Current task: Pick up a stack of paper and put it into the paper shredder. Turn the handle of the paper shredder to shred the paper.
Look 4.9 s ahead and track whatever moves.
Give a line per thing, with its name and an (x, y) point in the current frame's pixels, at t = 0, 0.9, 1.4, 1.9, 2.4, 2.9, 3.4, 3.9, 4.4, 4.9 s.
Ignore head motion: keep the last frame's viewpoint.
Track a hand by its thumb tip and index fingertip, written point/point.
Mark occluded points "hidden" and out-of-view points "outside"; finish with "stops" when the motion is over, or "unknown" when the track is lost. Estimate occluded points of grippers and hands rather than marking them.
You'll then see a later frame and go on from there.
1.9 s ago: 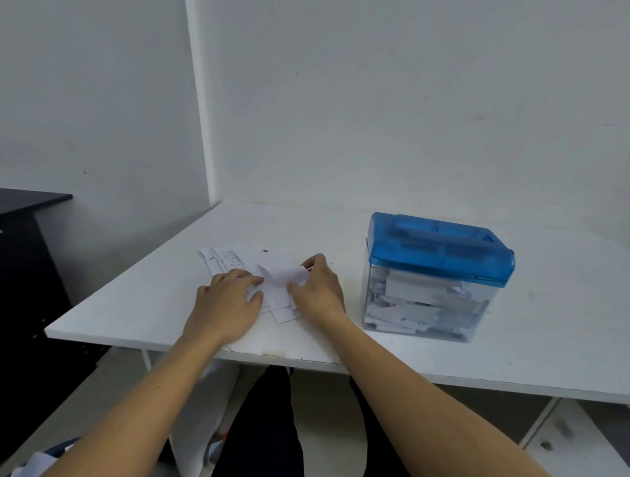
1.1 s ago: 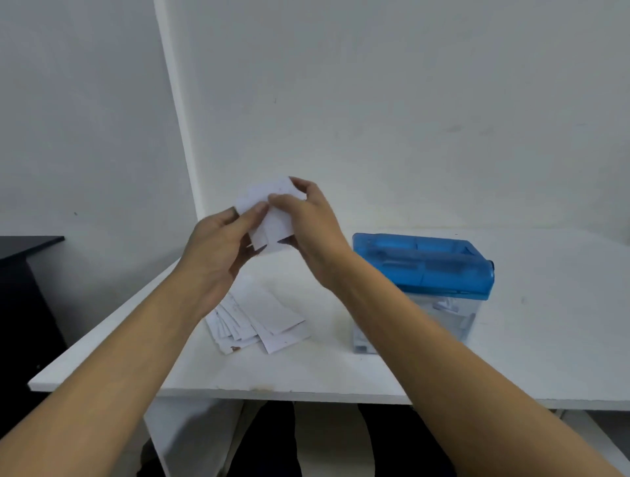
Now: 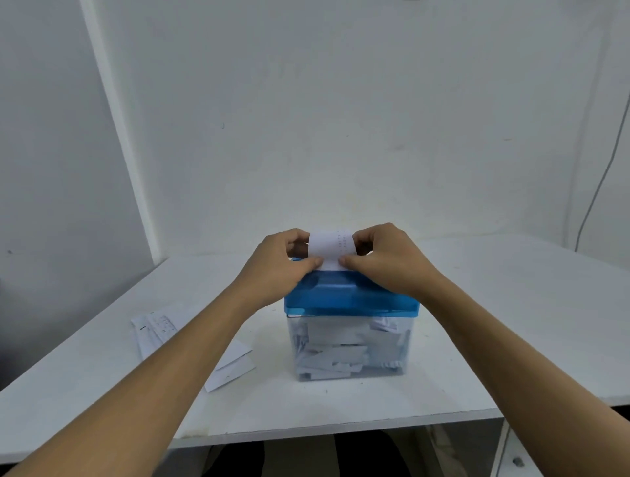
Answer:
white paper strips with a small emblem: (332, 248) (328, 257) (329, 263) (331, 263) (332, 264) (333, 267) (256, 299) (256, 338) (270, 335) (226, 313)
blue shredder crank handle: hidden hidden hidden hidden (421, 300) (438, 282) stops
left hand: (318, 258)/(320, 242) (340, 274)/(330, 259) (333, 270)/(327, 262) (334, 269)/(325, 257) (369, 279)/(331, 265) (370, 279)/(330, 269) (322, 259)/(336, 261) (256, 304)/(269, 290) (272, 344)/(259, 326) (241, 283)/(227, 299)
right hand: (341, 255)/(338, 255) (342, 268)/(355, 274) (442, 267)/(413, 245) (397, 326)/(391, 281) (415, 323)/(437, 319) (340, 225)/(379, 252) (336, 256)/(341, 255) (305, 259)/(328, 279) stops

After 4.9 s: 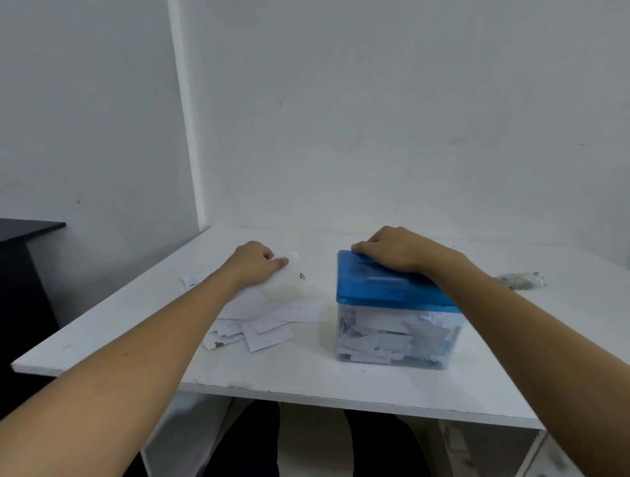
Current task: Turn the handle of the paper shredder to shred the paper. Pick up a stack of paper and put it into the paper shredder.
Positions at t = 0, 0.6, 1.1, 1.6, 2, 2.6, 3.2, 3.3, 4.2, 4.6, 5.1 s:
white paper strips with a small emblem: (271, 283) (292, 321) (288, 322) (285, 318) (282, 321) (276, 267) (338, 199) (343, 200) (372, 183) (373, 204) (381, 177)
left hand: (286, 258)/(271, 271) (310, 317)/(301, 294) (308, 319)/(289, 294) (304, 315)/(291, 303) (303, 314)/(290, 305) (308, 238)/(300, 238) (335, 151)/(338, 161) (342, 149)/(345, 169) (330, 160)/(349, 158) (349, 155)/(370, 170) (383, 165)/(386, 160)
right hand: (353, 244)/(371, 267) (365, 245)/(395, 265) (365, 238)/(391, 258) (359, 236)/(382, 255) (359, 237)/(384, 255) (355, 234)/(357, 237) (345, 175)/(337, 180) (347, 176)/(341, 179) (397, 181)/(388, 186) (378, 194)/(374, 201) (397, 217)/(395, 227)

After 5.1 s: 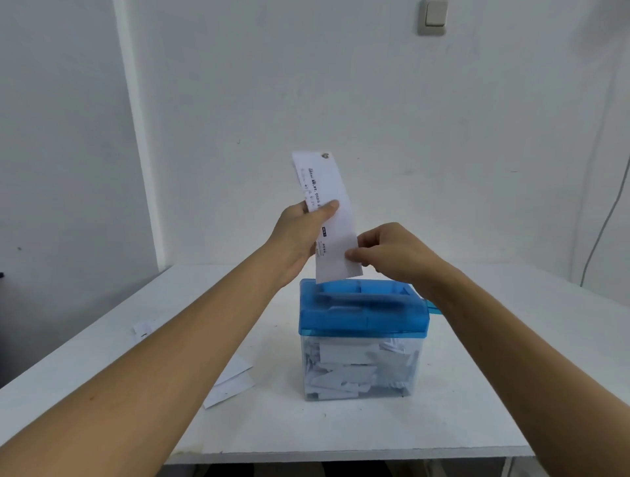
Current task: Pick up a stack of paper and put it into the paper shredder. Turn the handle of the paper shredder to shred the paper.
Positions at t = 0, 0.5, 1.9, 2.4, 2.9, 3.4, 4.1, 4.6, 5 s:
white paper strips with a small emblem: (328, 216) (346, 270) (340, 279) (342, 280) (355, 281) (356, 281) (352, 288) (351, 258) (348, 262)
blue shredder crank handle: (433, 308) hidden (424, 312) (424, 288) (436, 323) (450, 353) (446, 324) (456, 303) (428, 293)
left hand: (332, 204)/(335, 198) (339, 272)/(339, 266) (329, 285)/(337, 281) (362, 296)/(347, 277) (374, 311)/(349, 292) (375, 311)/(348, 296) (377, 317)/(356, 294) (379, 305)/(341, 280) (370, 306)/(343, 276)
right hand: (349, 252)/(348, 262) (353, 270)/(362, 282) (434, 277)/(453, 294) (410, 257)/(420, 280) (410, 310)/(406, 319) (441, 332)/(442, 370) (421, 309)/(423, 318) (445, 281)/(446, 301) (410, 270)/(418, 281)

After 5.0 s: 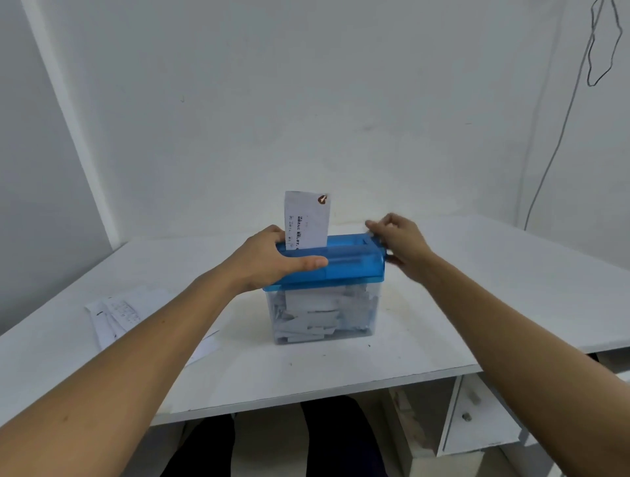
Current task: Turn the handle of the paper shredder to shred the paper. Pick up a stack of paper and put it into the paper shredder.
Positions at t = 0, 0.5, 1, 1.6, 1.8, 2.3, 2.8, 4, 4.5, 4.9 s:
white paper strips with a small emblem: (307, 220) (307, 230) (308, 237) (297, 246) hidden hidden hidden hidden hidden hidden
blue shredder crank handle: (378, 239) (398, 263) (375, 234) (396, 262) (391, 233) (388, 253) (386, 264) (390, 219) stops
white paper strips with handwriting: (153, 300) (153, 300) (153, 300) (153, 300) (153, 300) (153, 300) (153, 300) (153, 300) (153, 300) (127, 320)
left hand: (326, 259)/(301, 234) (331, 256)/(297, 241) (328, 260)/(302, 240) (327, 256)/(305, 237) (328, 259)/(304, 238) (330, 259)/(309, 241) (329, 258)/(309, 241) (321, 234)/(300, 225) (138, 327)/(137, 317) (133, 336)/(124, 314)
right hand: (367, 223)/(375, 233) (399, 247)/(405, 280) (367, 212)/(376, 223) (395, 267)/(418, 288) (392, 215)/(401, 248) (360, 230)/(367, 249) (379, 284)/(382, 291) (327, 185)/(335, 185) (178, 257)/(187, 252) (165, 342)/(192, 320)

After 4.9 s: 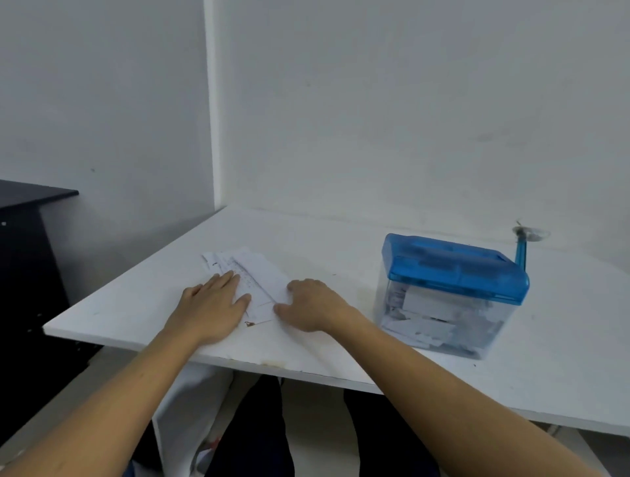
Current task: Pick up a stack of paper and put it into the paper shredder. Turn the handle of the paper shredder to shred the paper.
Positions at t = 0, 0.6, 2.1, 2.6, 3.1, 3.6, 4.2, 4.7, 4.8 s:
white paper strips with handwriting: (264, 276) (290, 240) (450, 226) (446, 234) (443, 233) (446, 234) (447, 235) (440, 236) (441, 237)
left hand: (245, 291)/(236, 269) (256, 251)/(263, 261) (435, 226)/(428, 233) (422, 238)/(416, 241) (423, 235)/(418, 239) (422, 234)/(416, 237) (434, 234)/(431, 236) (431, 239)/(424, 233) (431, 238)/(425, 233)
right hand: (274, 304)/(292, 291) (307, 248)/(302, 248) (450, 229)/(451, 240) (444, 239)/(446, 246) (448, 239)/(454, 252) (452, 241)/(462, 254) (450, 241)/(461, 256) (553, 240)/(522, 211) (552, 261)/(516, 224)

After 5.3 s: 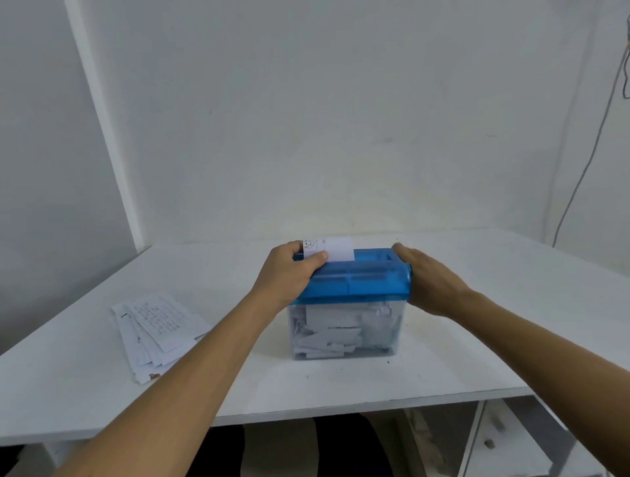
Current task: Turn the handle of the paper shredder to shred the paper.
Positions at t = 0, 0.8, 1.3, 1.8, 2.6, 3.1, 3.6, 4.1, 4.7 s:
blue shredder crank handle: (408, 268) (431, 285) (422, 248) (414, 292) (431, 256) (427, 283) (431, 284) (445, 309) (431, 260)
white paper strips with handwriting: (329, 249) (335, 250) (338, 253) (343, 248) (375, 224) (374, 228) (378, 225) (379, 233) (376, 240)
left hand: (324, 252)/(324, 250) (361, 267)/(323, 262) (358, 273)/(330, 257) (360, 269)/(330, 254) (365, 273)/(339, 246) (365, 276)/(336, 251) (405, 276)/(370, 242) (405, 279)/(360, 245) (401, 278)/(365, 242)
right hand: (384, 285)/(389, 264) (435, 319)/(457, 302) (405, 233)/(407, 225) (398, 284)/(392, 306) (417, 213)/(421, 235) (407, 282)/(406, 297) (414, 289)/(406, 281) (420, 334)/(440, 327) (402, 212)/(418, 234)

